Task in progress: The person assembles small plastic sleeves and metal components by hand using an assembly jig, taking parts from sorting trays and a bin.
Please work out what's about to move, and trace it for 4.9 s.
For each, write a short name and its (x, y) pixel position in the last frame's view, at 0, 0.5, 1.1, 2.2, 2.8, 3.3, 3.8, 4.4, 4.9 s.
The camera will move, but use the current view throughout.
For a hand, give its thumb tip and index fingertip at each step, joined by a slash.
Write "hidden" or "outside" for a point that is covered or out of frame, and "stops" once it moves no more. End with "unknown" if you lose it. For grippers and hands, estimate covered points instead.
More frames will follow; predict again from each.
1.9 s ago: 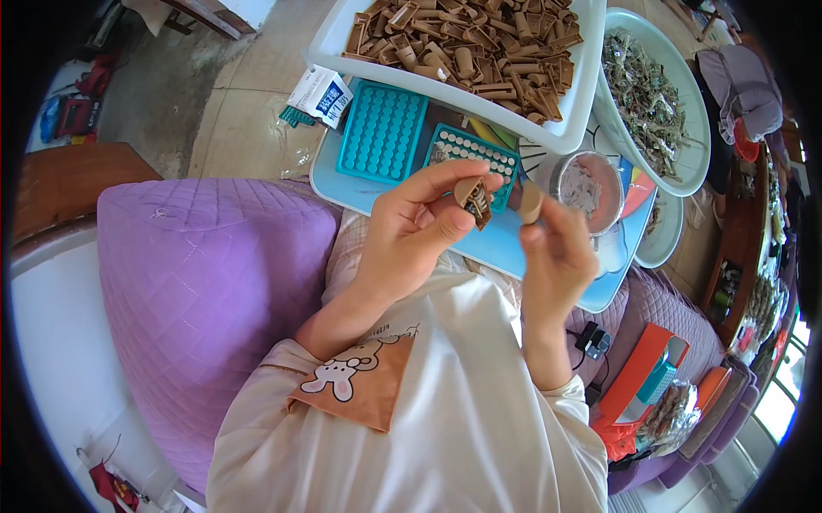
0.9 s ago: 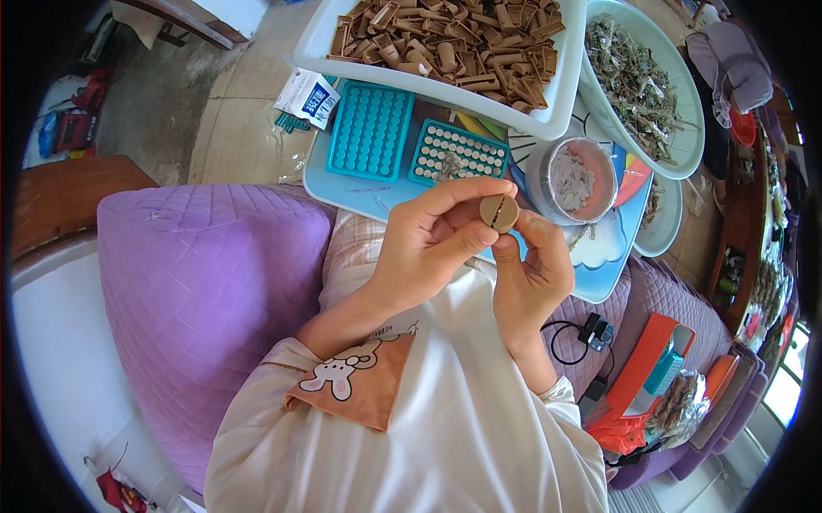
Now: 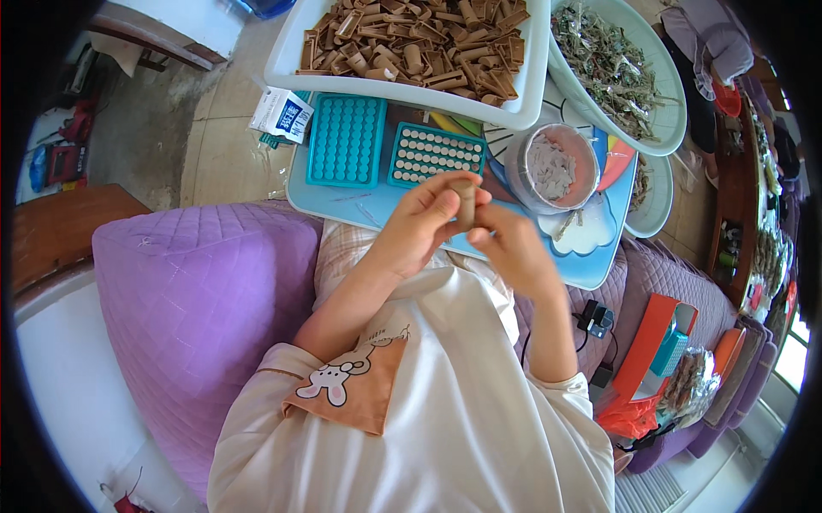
brown plastic shell half with batteries and light string: (462, 203) (445, 184) (441, 188) (466, 231) (471, 236) (476, 247) (476, 251) (478, 237) (494, 249)
brown plastic shell cover: (467, 205) (447, 184) (444, 188) (469, 231) (473, 236) (478, 247) (479, 251) (481, 236) (496, 249)
small clear plastic pull tab: hidden hidden hidden (486, 218) (488, 223) (499, 232) (491, 240) (493, 224) hidden
left hand: (453, 191)/(472, 177) (423, 161)/(452, 164) (417, 162)/(451, 169) (456, 205)/(481, 198) (464, 214)/(486, 211) (467, 220)/(500, 214) (469, 226)/(500, 221) (476, 213)/(497, 211) (505, 226)/(516, 223)
right hand: (472, 227)/(480, 221) (545, 156)/(544, 147) (548, 151)/(544, 138) (503, 216)/(499, 201) (499, 225)/(498, 213) (518, 232)/(520, 219) (511, 254)/(514, 243) (503, 226)/(505, 214) (514, 244)/(517, 229)

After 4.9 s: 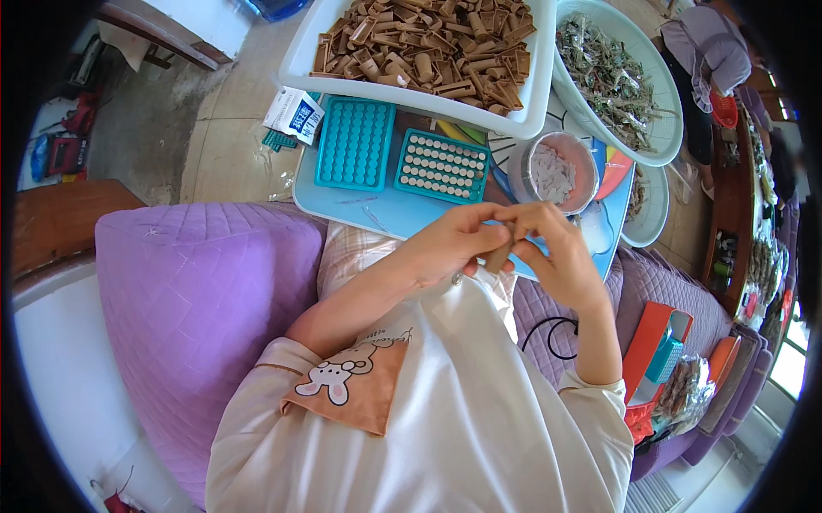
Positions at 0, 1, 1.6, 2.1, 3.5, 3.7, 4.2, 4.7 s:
wire light string with circuit board: hidden (624, 92) (654, 96) (708, 92) (530, 140) (505, 155) (494, 217) (511, 195)
brown plastic shell half: hidden hidden hidden (451, 40) hidden hidden (437, 194) (432, 184)
left hand: (509, 229)/(518, 228) (497, 35)/(488, 26) (458, 40)/(458, 29) (457, 44)/(455, 36) (545, 151)/(551, 116) (520, 162)/(523, 136) (475, 205)/(483, 174) (433, 169)/(470, 155)
right hand: (516, 247)/(520, 232) (621, 93)/(627, 95) (665, 96)/(664, 91) (709, 76)/(704, 64) (566, 131)/(554, 124) (552, 160)/(537, 150) (503, 205)/(506, 179) (508, 201)/(522, 185)

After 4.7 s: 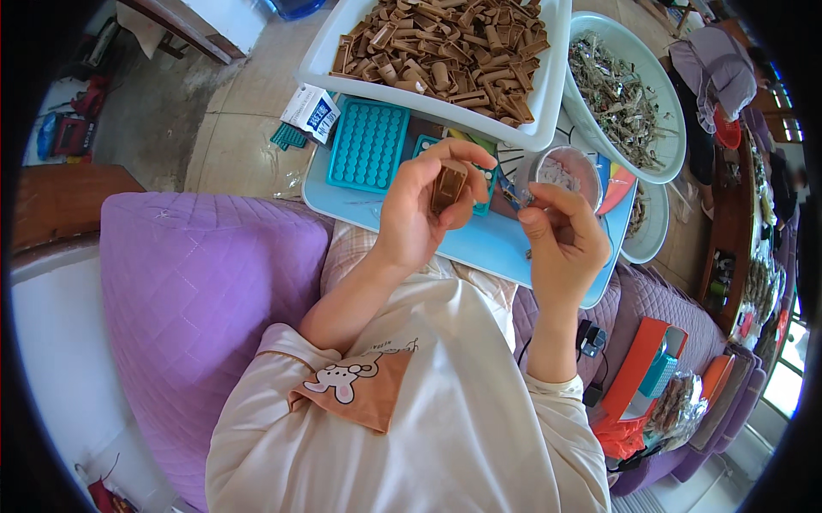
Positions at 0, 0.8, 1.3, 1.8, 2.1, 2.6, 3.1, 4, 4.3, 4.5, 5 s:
wire light string with circuit board: (521, 203) (506, 218) (495, 200) (482, 192) (475, 185) (459, 229) (430, 219) (425, 219) (424, 218) (424, 216) (435, 222)
brown plastic shell half: (448, 187) (497, 205) (490, 197) (482, 201) (474, 189) (458, 230) (431, 231) (425, 229) (424, 229) (425, 227) (434, 236)
left hand: (450, 173)/(485, 162) (499, 231)/(510, 176) (489, 193)/(497, 163) (469, 181)/(487, 167) (470, 181)/(481, 159) (459, 236)/(464, 211) (432, 224)/(439, 204) (427, 224)/(440, 213) (427, 224)/(439, 214) (425, 222)/(438, 210) (440, 230)/(451, 217)
right hand: (518, 208)/(532, 193) (501, 226)/(519, 221) (512, 225)/(519, 210) (497, 234)/(506, 200) (508, 216)/(514, 181) (452, 238)/(457, 218) (495, 185)/(501, 176) (494, 182)/(499, 174) (496, 176)/(499, 168) (486, 191)/(494, 182) (453, 227)/(453, 223)

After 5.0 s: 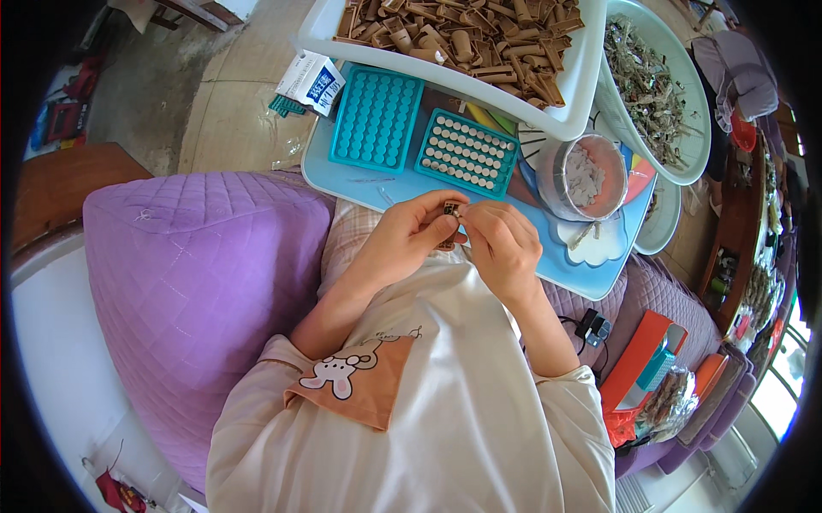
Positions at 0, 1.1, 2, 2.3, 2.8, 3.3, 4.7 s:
wire light string with circuit board: (450, 209) (441, 196) (456, 220) (470, 231) (460, 235) (449, 260) (538, 168)
brown plastic shell half: (448, 224) (440, 213) (454, 222) (467, 233) (456, 235) (449, 262) (529, 167)
left hand: (456, 220)/(468, 204) (441, 201)/(457, 192) (459, 233)/(468, 210) (478, 246)/(482, 226) (461, 250)/(478, 231) (454, 275)/(471, 257) (527, 187)/(534, 123)
right hand: (471, 218)/(472, 215) (521, 153)/(521, 140) (474, 228)/(475, 210) (484, 228)/(477, 185) outside (503, 6)/outside (540, 200)/(565, 166)

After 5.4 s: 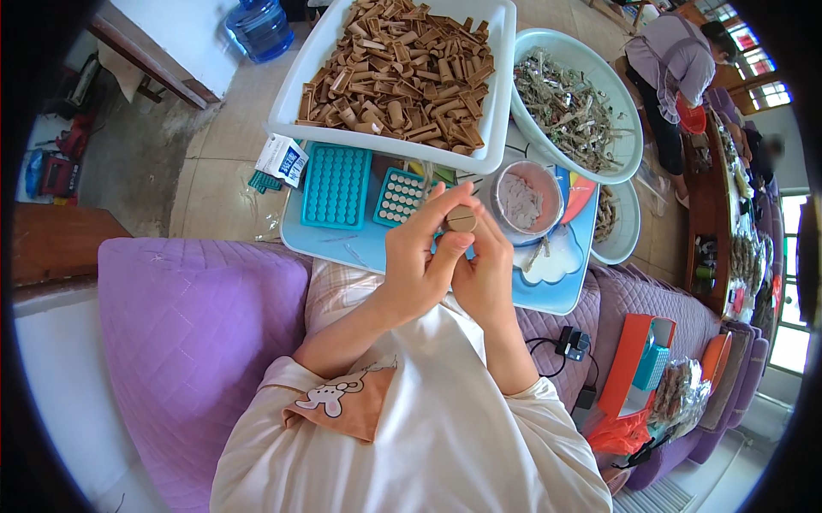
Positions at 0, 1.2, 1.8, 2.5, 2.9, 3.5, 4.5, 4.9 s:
wire light string with circuit board: hidden hidden (458, 274) (451, 290) (446, 289) hidden hidden hidden
brown plastic shell half: (460, 214) (439, 237) (474, 235) (477, 237) (472, 236) (476, 240) (633, 222) hidden
brown plastic shell cover: (462, 223) (441, 239) (476, 235) (479, 237) (475, 236) (483, 240) (633, 222) hidden
small clear plastic pull tab: hidden (530, 183) (502, 196) (488, 219) (483, 220) (492, 234) hidden hidden
left hand: (466, 230)/(463, 196) (458, 255)/(444, 227) (453, 209)/(481, 203) (461, 209)/(487, 216) (460, 210)/(481, 218) (488, 259)/(472, 222) (482, 268)/(461, 245) (460, 270)/(448, 259)
right hand: (450, 234)/(456, 209) (535, 181)/(534, 180) (513, 211)/(516, 206) (498, 219)/(496, 213) (490, 218)/(487, 211) (472, 256)/(487, 226) (648, 227)/(656, 208) (570, 100)/(578, 99)

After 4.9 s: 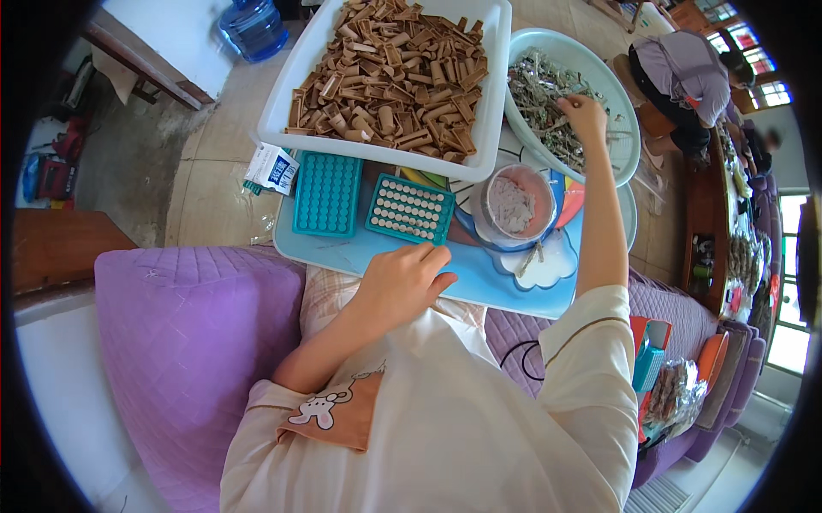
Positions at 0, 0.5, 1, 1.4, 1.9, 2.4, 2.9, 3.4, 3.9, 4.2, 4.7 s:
wire light string with circuit board: (560, 105) (660, 49) (619, 74) (574, 195) (584, 245) (575, 262) (595, 220) (557, 200) (486, 208) (455, 222) (445, 249)
brown plastic shell half: hidden hidden hidden hidden hidden hidden (475, 76) (491, 235) (446, 197) (441, 214) (437, 237)
left hand: (449, 279)/(437, 268) (431, 270)/(420, 263) (416, 269)/(406, 263) (381, 111)/(379, 110) (350, 11)/(351, 6) (369, 21)/(366, 23) (478, 50)/(474, 47) (525, 244)/(506, 173) (421, 164)/(475, 170) (423, 225)/(460, 186) (441, 265)/(463, 203)
right hand: (563, 100)/(571, 98) (677, 46)/(678, 43) (626, 78)/(619, 75) (587, 177)/(588, 163) (583, 253)/(585, 241) (570, 269)/(573, 257) (584, 222)/(593, 219) (549, 203)/(566, 206) (490, 218)/(500, 211) (462, 237)/(474, 233) (454, 257)/(463, 257)

